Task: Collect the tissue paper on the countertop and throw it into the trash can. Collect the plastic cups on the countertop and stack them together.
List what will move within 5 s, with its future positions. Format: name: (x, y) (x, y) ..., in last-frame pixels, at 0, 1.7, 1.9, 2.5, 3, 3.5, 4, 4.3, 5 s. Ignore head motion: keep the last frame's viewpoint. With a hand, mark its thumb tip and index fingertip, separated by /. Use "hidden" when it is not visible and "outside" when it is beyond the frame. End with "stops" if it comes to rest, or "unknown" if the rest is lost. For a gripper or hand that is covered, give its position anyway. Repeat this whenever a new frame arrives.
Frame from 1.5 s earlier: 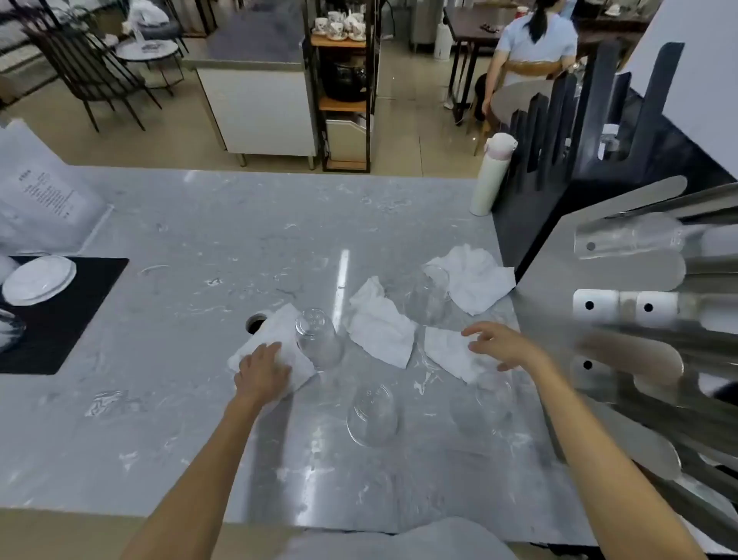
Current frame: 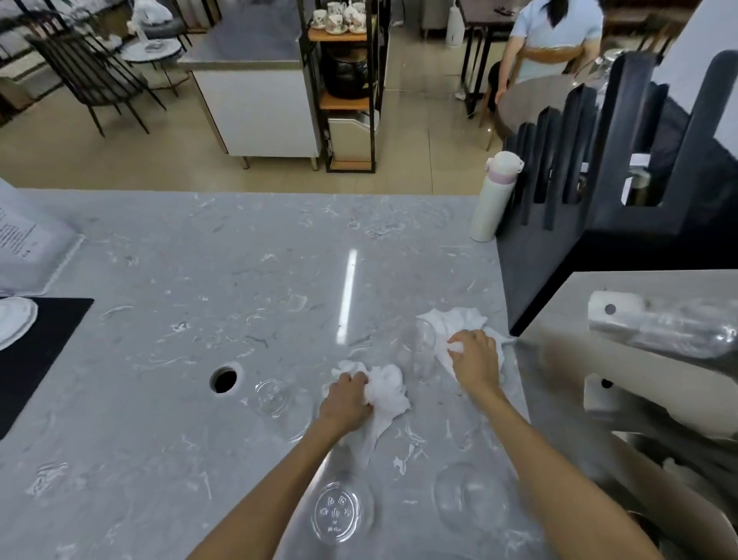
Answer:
white tissue: (352, 379) outside outside outside outside outside outside hidden hidden
white tissue: (384, 398) outside outside outside outside outside outside hidden hidden
white tissue: (385, 387) outside outside outside outside outside outside hidden hidden
white tissue: (464, 337) outside outside outside outside outside outside hidden hidden
left hand: (370, 403)/(362, 380) outside outside outside outside outside outside outside outside
right hand: (458, 351)/(455, 343) outside outside outside outside outside outside outside outside

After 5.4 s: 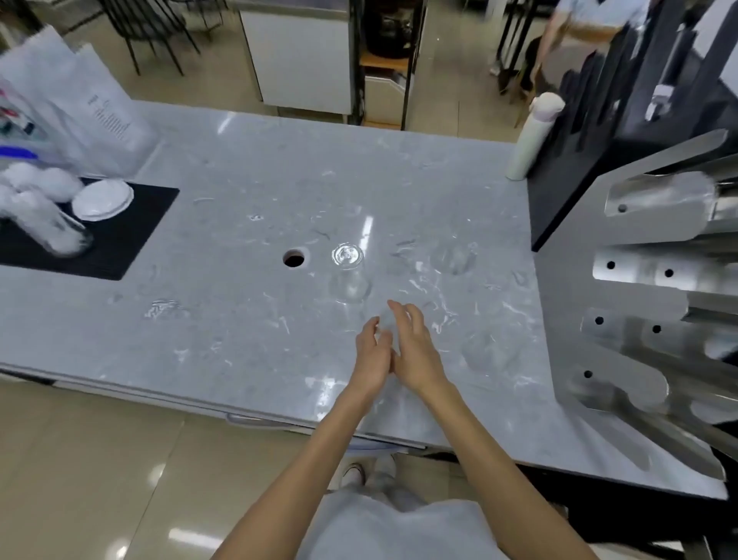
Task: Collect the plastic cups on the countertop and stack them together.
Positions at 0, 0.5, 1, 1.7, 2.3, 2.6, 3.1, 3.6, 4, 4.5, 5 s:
clear plastic cup: (390, 341) (384, 337) (398, 233) (357, 268) (389, 272) (380, 290) (426, 302) (406, 317) (441, 335) (458, 345) (536, 389)
clear plastic cup: (348, 274) (348, 274) (340, 274) (354, 294) (378, 281) (371, 298) (419, 306) (397, 320) (434, 335) (454, 345) (536, 389)
clear plastic cup: (453, 257) (453, 257) (453, 257) (453, 257) (465, 248) (467, 246) (437, 300) (413, 315) (446, 336) (461, 347) (535, 390)
clear plastic cup: (489, 351) (489, 351) (489, 351) (489, 351) (489, 351) (489, 351) (490, 351) (491, 351) (471, 338) (475, 349) (536, 389)
left hand: (386, 331)/(377, 316) (374, 347)/(382, 323) (366, 287)/(327, 260) (376, 297)/(339, 274) (355, 258)/(358, 255) (356, 269)/(350, 265) (410, 274)/(406, 269) (384, 296)/(382, 288) (416, 291)/(416, 289) (438, 314)/(434, 293) (532, 331)/(541, 284)
right hand: (386, 346)/(391, 302) (381, 346)/(390, 304) (385, 243)/(404, 194) (352, 270)/(355, 234) (442, 234)/(456, 206) (474, 230)/(491, 211) (462, 295)/(472, 260) (483, 327)/(502, 297) (490, 314)/(509, 287) (492, 324)/(511, 303) (532, 412)/(575, 384)

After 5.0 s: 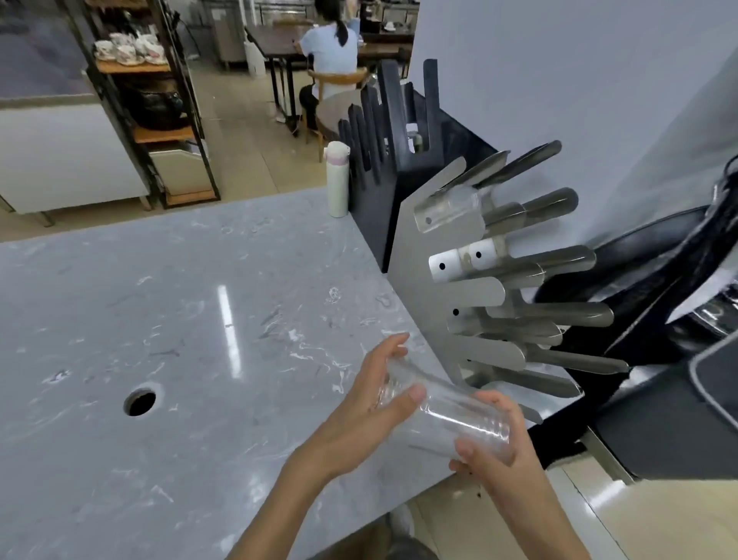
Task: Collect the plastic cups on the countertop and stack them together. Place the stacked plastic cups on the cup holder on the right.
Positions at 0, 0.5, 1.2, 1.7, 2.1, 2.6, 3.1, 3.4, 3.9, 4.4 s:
clear plastic cup: (444, 413) (606, 210) (473, 197) (449, 208) (448, 210) (454, 201) (457, 201) (455, 202) (461, 199) (477, 193)
clear plastic cup: (444, 413) (606, 210) (473, 197) (449, 208) (448, 210) (454, 201) (457, 201) (455, 202) (461, 199) (477, 193)
clear plastic cup: (444, 413) (597, 213) (467, 200) (445, 211) (444, 214) (451, 204) (455, 203) (453, 203) (460, 200) (477, 193)
clear plastic cup: (444, 413) (597, 213) (467, 200) (445, 211) (444, 214) (451, 204) (455, 203) (453, 203) (460, 200) (477, 193)
left hand: (419, 386)/(404, 330) (436, 208)/(447, 224) (430, 216)/(416, 212) (421, 227)/(409, 215) (422, 225)/(407, 218) (422, 228)/(425, 216) (422, 222)/(410, 219) (418, 221)/(409, 221) (421, 215)/(415, 218) (436, 223)/(437, 221)
right hand: (454, 457)/(469, 399) (602, 236)/(659, 207) (474, 229)/(473, 187) (463, 240)/(449, 198) (458, 229)/(451, 188) (472, 214)/(461, 173) (466, 207)/(472, 188) (465, 207)/(470, 167) (469, 202)/(477, 164) (491, 214)/(488, 178)

